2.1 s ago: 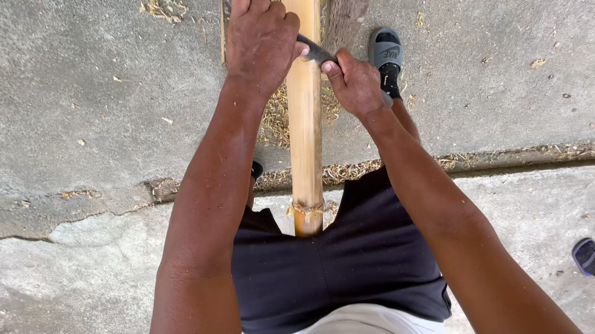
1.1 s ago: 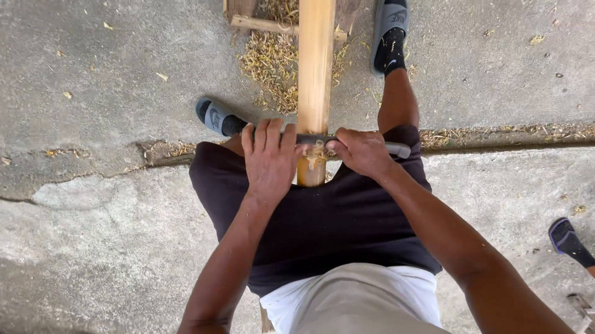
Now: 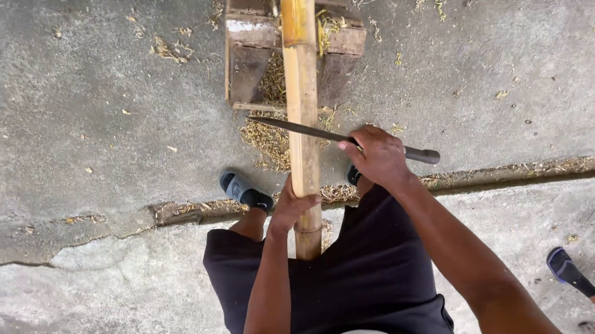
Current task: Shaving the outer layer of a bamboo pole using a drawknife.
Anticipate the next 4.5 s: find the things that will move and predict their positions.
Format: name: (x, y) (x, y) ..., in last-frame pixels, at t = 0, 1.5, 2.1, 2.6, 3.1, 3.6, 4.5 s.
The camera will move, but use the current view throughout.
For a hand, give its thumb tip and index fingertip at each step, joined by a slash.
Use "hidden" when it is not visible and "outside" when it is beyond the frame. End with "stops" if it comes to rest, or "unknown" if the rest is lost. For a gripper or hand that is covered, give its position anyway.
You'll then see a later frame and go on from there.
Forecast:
long dark-handled knife: (344, 139) (337, 4) (335, 62) (324, 175) (328, 248) (334, 185) (319, 23)
left hand: (320, 200)/(306, 170) (300, 5)/outside (299, 65)/(272, 52) (291, 184)/(266, 176) (298, 262)/(275, 251) (301, 195)/(276, 188) (289, 23)/(254, 10)
right hand: (339, 144)/(353, 141) (327, 13)/(351, 13) (324, 70)/(350, 69) (316, 179)/(338, 174) (327, 248)/(345, 238) (327, 189)/(346, 184) (315, 29)/(337, 37)

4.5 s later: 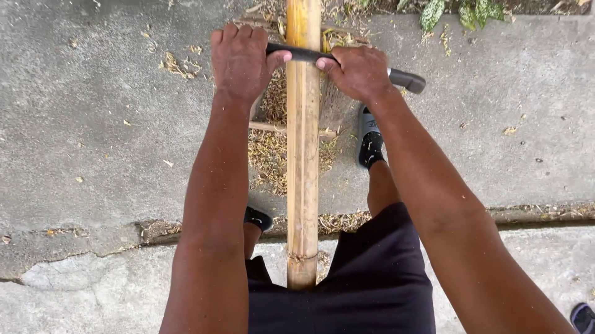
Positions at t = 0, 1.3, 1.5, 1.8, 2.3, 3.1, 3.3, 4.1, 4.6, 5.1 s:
long dark-handled knife: (322, 58) (322, 78) (318, 60) (322, 91) (324, 150) (318, 259) (319, 224) (324, 245) (325, 104) (325, 55)
left hand: (294, 57)/(262, 45) (290, 82)/(262, 74) (290, 66)/(259, 55) (295, 96)/(265, 87) (294, 157)/(267, 152) (289, 269)/(266, 267) (289, 237)/(264, 234) (292, 254)/(269, 252) (296, 109)/(268, 101) (301, 50)/(283, 35)
right hand: (317, 63)/(338, 70) (316, 81)/(336, 88) (315, 65)/(334, 69) (318, 95)/(337, 103) (319, 155)/(335, 159) (316, 259)/(334, 255) (315, 226)/(332, 226) (319, 247)/(337, 241) (322, 109)/(339, 116) (327, 61)/(341, 71)

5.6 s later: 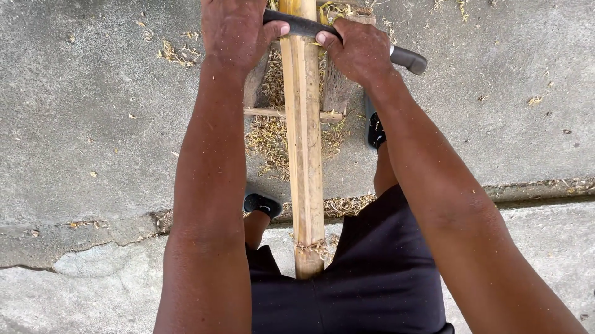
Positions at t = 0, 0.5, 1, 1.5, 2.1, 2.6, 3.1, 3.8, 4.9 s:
long dark-handled knife: (319, 30) (323, 46) (318, 111) (322, 173) (314, 118) (303, 42) (304, 40) (303, 171) (293, 109)
left hand: (288, 30)/outside (290, 48)/(262, 35) (288, 117)/(261, 104) (288, 185)/(261, 180) (280, 128)/(253, 123) unknown
right hand: (319, 35)/(337, 45) (323, 51)/(338, 63) (319, 117)/(333, 123) (316, 179)/(338, 178) (310, 123)/(330, 127) (301, 51)/(315, 42) (301, 48)/(317, 47) (299, 174)/(320, 174) (295, 114)/(316, 123)

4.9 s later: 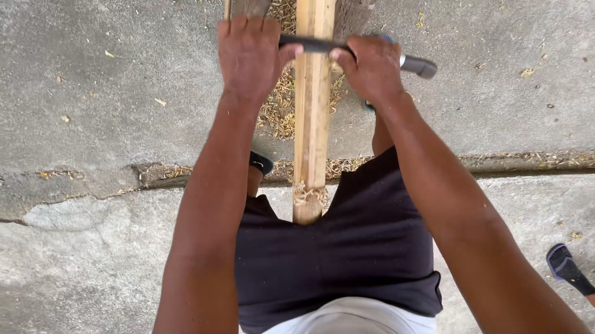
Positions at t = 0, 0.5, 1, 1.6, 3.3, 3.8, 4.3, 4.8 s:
long dark-handled knife: (329, 47) (335, 23) outside (322, 152) (420, 50) (331, 2) outside (336, 10)

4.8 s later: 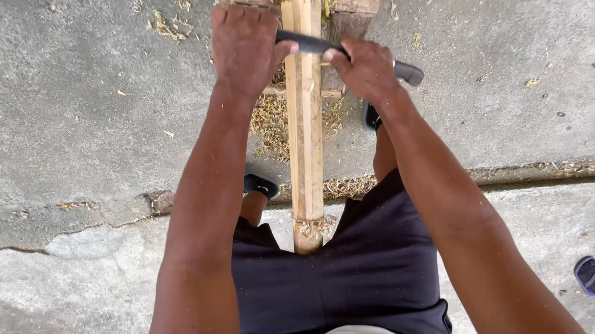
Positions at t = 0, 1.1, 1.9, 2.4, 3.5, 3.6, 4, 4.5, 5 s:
long dark-handled knife: (322, 46) (328, 216) (325, 180) (324, 213) (325, 235) (326, 235) (331, 230) (332, 235) (329, 223)
left hand: (296, 49)/(270, 30) (298, 223)/(273, 221) (279, 186)/(265, 190) (270, 213)/(269, 214) (276, 231)/(269, 233) (275, 228)/(268, 231) (275, 227)/(272, 229) (276, 227)/(274, 228) (271, 219)/(272, 223)
right hand: (327, 55)/(340, 65) (327, 215)/(347, 212) (323, 185)/(337, 180) (361, 200)/(381, 207) (371, 224)/(390, 236) (373, 222)/(392, 234) (383, 210)/(394, 215) (385, 221)/(403, 230) (380, 203)/(394, 210)

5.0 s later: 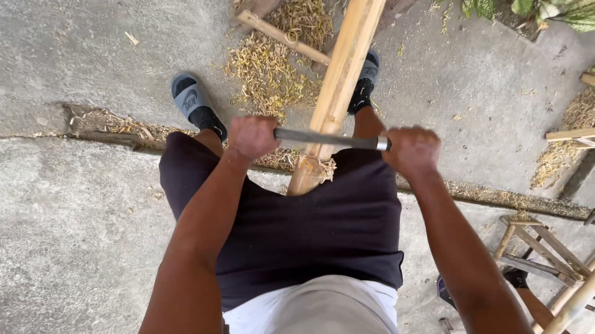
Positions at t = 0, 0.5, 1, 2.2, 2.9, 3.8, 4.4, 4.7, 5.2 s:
long dark-handled knife: (334, 140) (335, 110) (336, 121) (349, 160) (352, 123) (349, 121) (349, 127) (353, 140) (354, 125)
left hand: (275, 123)/(272, 129) (278, 113)/(271, 123) (276, 114)/(270, 123) (289, 143)/(286, 144) (293, 118)/(289, 121) (286, 110)/(280, 119) (294, 111)/(286, 117) (294, 114)/(286, 123) (294, 100)/(286, 110)
right hand: (385, 132)/(394, 141) (384, 105)/(396, 109) (387, 114)/(397, 119) (402, 159)/(415, 166) (404, 120)/(421, 136) (402, 107)/(414, 118) (399, 127)/(411, 136) (402, 136)/(417, 148) (405, 115)/(417, 127)

